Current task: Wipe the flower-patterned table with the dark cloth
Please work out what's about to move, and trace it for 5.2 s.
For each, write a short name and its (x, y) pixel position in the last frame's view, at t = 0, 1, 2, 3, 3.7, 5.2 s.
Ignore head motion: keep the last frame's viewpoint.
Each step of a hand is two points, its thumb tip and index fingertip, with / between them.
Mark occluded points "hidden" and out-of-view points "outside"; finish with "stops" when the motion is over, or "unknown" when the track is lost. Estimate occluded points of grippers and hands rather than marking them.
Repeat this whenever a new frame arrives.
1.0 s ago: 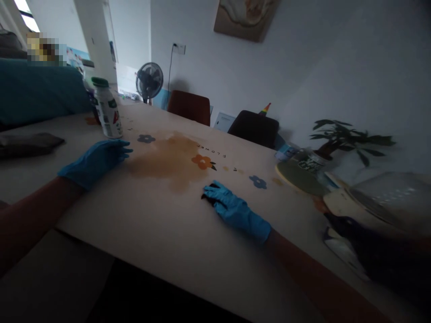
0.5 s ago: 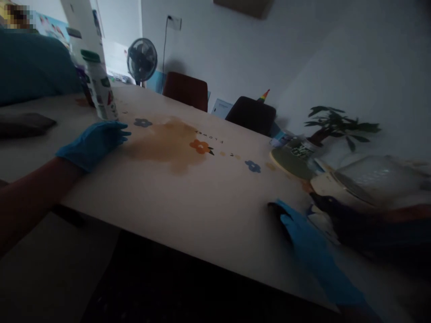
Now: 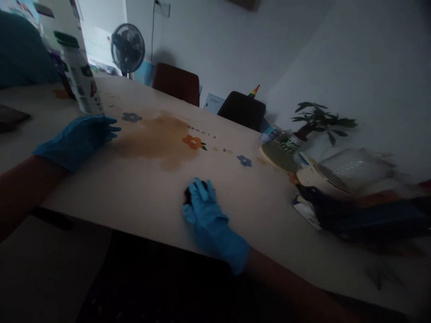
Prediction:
dark wiping cloth: (193, 193) (241, 176) (259, 168) (278, 210) (178, 181) (190, 205)
right hand: (179, 208)/(185, 186) (241, 185)/(239, 176) (259, 168)/(257, 170) (283, 209)/(279, 200) (182, 188)/(177, 174) (191, 219)/(177, 214)

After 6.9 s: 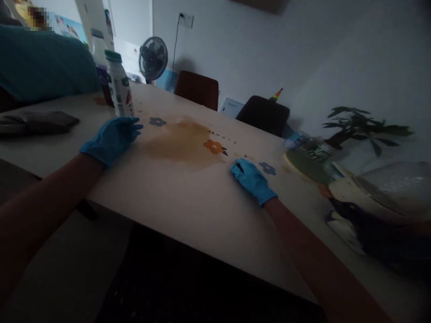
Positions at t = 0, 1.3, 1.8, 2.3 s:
dark wiping cloth: (238, 168) (245, 145) (275, 138) (239, 183)
right hand: (234, 167)/(233, 163) (244, 134)/(239, 144) (268, 131)/(275, 137) (245, 171)/(240, 165)

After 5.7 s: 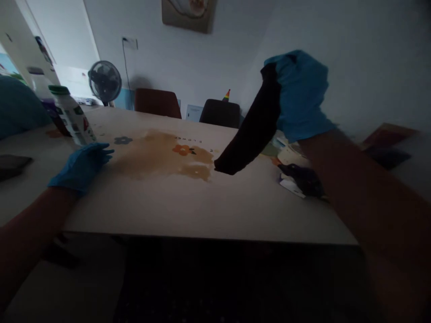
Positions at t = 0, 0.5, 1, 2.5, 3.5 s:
dark wiping cloth: (255, 126) (251, 172) (248, 206) (77, 186) (68, 209)
left hand: (99, 149)/(103, 145) (99, 151)/(105, 146) (99, 147)/(105, 147) (49, 144)/(60, 140) outside/(11, 162)

